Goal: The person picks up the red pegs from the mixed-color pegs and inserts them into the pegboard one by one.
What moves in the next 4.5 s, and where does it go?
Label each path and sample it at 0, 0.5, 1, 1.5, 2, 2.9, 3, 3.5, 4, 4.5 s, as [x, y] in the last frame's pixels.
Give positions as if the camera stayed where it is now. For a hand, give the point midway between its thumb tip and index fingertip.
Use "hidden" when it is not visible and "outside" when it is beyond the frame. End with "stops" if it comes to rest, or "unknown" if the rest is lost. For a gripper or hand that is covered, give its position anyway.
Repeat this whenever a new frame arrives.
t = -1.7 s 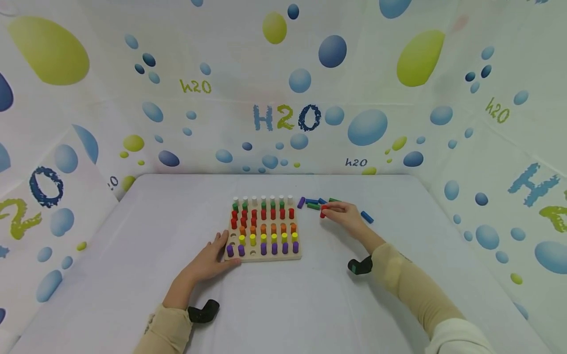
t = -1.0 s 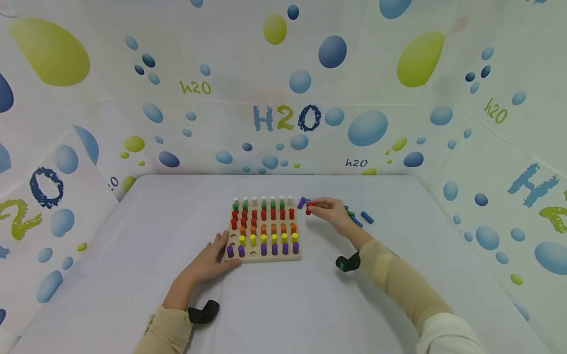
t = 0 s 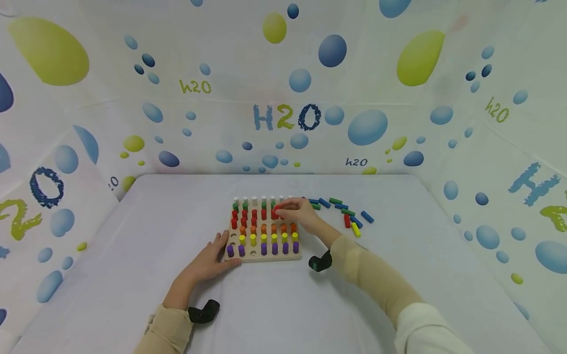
red wooden peg: [276, 212] [269, 213] [264, 216] [264, 219] stops
right hand: [271, 209] [262, 212] [257, 216] [256, 220] [257, 221] [282, 213] [284, 213] [298, 212] [317, 207] [329, 205]

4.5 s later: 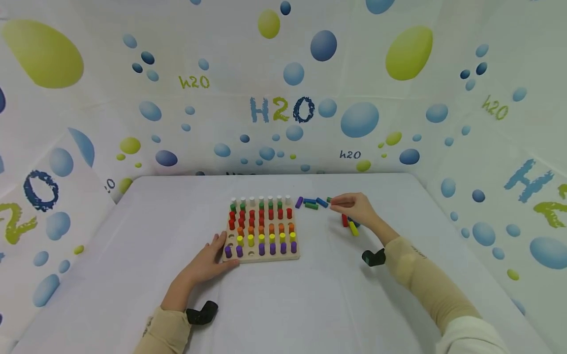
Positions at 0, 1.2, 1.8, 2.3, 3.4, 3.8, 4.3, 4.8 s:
red wooden peg: [345, 220] [345, 220] [344, 219] [339, 217] [343, 210] [347, 207] [342, 205] [325, 202]
right hand: [325, 205] [337, 211] [336, 217] [333, 221] [334, 214] [339, 209] [334, 204] [318, 202]

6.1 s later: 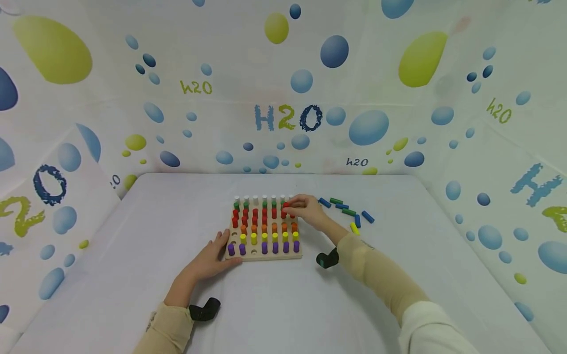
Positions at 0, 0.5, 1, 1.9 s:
red wooden peg: [285, 207] [277, 211] [275, 215] [275, 221]
right hand: [279, 207] [270, 211] [268, 216] [268, 220]

